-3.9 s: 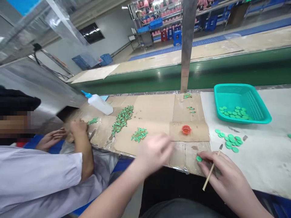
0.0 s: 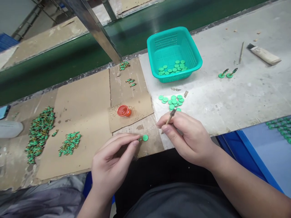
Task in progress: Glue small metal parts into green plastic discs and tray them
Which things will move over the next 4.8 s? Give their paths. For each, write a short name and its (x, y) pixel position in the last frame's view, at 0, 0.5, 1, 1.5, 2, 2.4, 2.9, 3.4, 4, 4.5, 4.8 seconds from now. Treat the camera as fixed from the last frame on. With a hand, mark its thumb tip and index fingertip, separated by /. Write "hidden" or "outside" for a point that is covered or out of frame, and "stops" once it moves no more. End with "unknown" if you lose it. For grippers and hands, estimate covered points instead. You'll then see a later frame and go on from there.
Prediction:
wooden glue stick with metal tip: (168, 121) (169, 119) (168, 120) (167, 122) (175, 121) (165, 124) (156, 129) (154, 132) (160, 124) (149, 124) (147, 122)
left hand: (135, 141)/(140, 140) (139, 140)/(143, 139) (139, 140)/(143, 139) (140, 142)/(144, 141) stops
right hand: (162, 127)/(158, 132) (161, 127)/(157, 131) (162, 128)/(159, 132) (162, 130)/(158, 133) (158, 132)/(162, 139) (147, 136)/(156, 144) (140, 141)/(148, 148) (137, 142)/(146, 150) (142, 135)/(148, 143) (139, 136)/(144, 142) (140, 135)/(143, 142)

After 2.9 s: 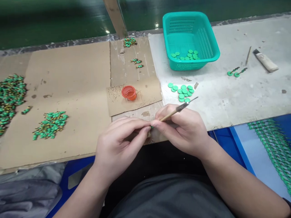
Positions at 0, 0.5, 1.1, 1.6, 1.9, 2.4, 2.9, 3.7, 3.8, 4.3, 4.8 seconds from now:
wooden glue stick with metal tip: (172, 113) (169, 116) (177, 107) (163, 107) (160, 105) (150, 102) (187, 105) (184, 111) (184, 109) (164, 107) (165, 108)
green plastic disc: (151, 128) (152, 127) (153, 125) hidden hidden hidden (142, 136) (140, 130) (144, 128) (146, 127) (146, 127)
left hand: (147, 128)/(153, 127) (146, 127)/(152, 127) (147, 127)/(152, 127) (147, 128)/(154, 127) (146, 128)/(153, 127) (146, 128)/(151, 128) (136, 130)/(135, 132) (135, 129)/(140, 132) (138, 129)/(145, 131) (141, 129)/(151, 127) (141, 127)/(147, 128)
right hand: (153, 124)/(161, 132) (149, 125)/(158, 134) (156, 117)/(162, 127) (152, 119)/(156, 126) (152, 118)/(155, 125) (148, 115)/(157, 125) (168, 116)/(171, 121) (167, 118)/(169, 125) (165, 118)/(167, 125) (146, 120)/(152, 129) (145, 121)/(150, 130)

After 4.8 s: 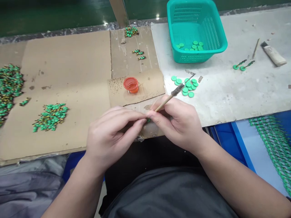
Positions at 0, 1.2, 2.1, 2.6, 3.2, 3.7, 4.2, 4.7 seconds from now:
wooden glue stick with metal tip: (168, 99) (208, 96) (206, 106) outside (240, 128) (275, 124) (226, 126) (182, 84)
green plastic disc: (148, 120) (146, 122) (198, 150) hidden (215, 104) (230, 68) stops
small green and gold metal part: hidden (143, 119) hidden hidden (219, 97) (235, 64) stops
left hand: (142, 120)/(150, 120) (141, 117)/(140, 120) unknown
right hand: (147, 113)/(152, 122) (184, 104)/(186, 111) (195, 113)/(190, 122) unknown

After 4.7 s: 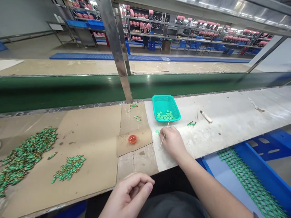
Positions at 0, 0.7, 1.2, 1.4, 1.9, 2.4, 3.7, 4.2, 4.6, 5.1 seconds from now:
wooden glue stick with metal tip: (164, 136) (158, 164) (153, 128) (144, 130) (141, 132) (145, 142) (157, 158) (158, 151) (154, 142) (145, 133)
left hand: (150, 181)/(152, 188) (123, 172)/(126, 175) (141, 170)/(145, 162) (141, 172)/(145, 162) (141, 174)/(145, 164) (138, 175)/(145, 164) (141, 173)/(145, 167) (142, 174)/(145, 168) (140, 174)/(145, 164) (140, 173)/(145, 164)
right hand: (160, 133)/(160, 136) (149, 155)/(146, 154) (141, 132)/(137, 135) (132, 135)/(134, 141) (130, 136)/(132, 143) (135, 142)/(134, 147) (146, 156)/(144, 160) (146, 154)/(144, 157) (146, 144)/(144, 148) (132, 136)/(135, 143)

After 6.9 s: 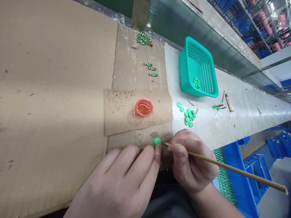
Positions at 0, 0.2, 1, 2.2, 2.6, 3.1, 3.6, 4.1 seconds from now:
wooden glue stick with metal tip: (218, 164) (218, 159) (196, 167) (207, 170) outside outside (218, 184) (221, 128)
small green and gold metal part: hidden hidden hidden hidden hidden hidden (182, 194) (169, 148)
left hand: (151, 166)/(155, 157) (151, 167)/(156, 156) (155, 162)/(160, 154) unknown
right hand: (174, 145)/(170, 153) (175, 145)/(171, 152) (177, 148)/(169, 150) (200, 159)/(178, 159) outside unknown

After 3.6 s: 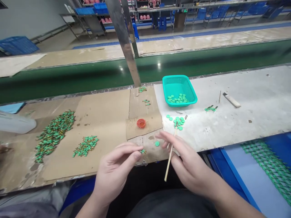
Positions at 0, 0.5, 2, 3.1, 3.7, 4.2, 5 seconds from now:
wooden glue stick with metal tip: (170, 154) (178, 124) (181, 128) (167, 127) (163, 126) (168, 128) (167, 137)
small green and gold metal part: (143, 151) (155, 142) (158, 142) stops
left hand: (142, 151)/(142, 151) (155, 142)/(154, 143) (155, 144)/(158, 143) stops
right hand: (167, 155)/(157, 135) (175, 127)/(171, 127) (177, 137)/(173, 136) (164, 137)/(159, 139) (164, 137)/(158, 141) (166, 136)/(162, 140) (164, 143)/(158, 144)

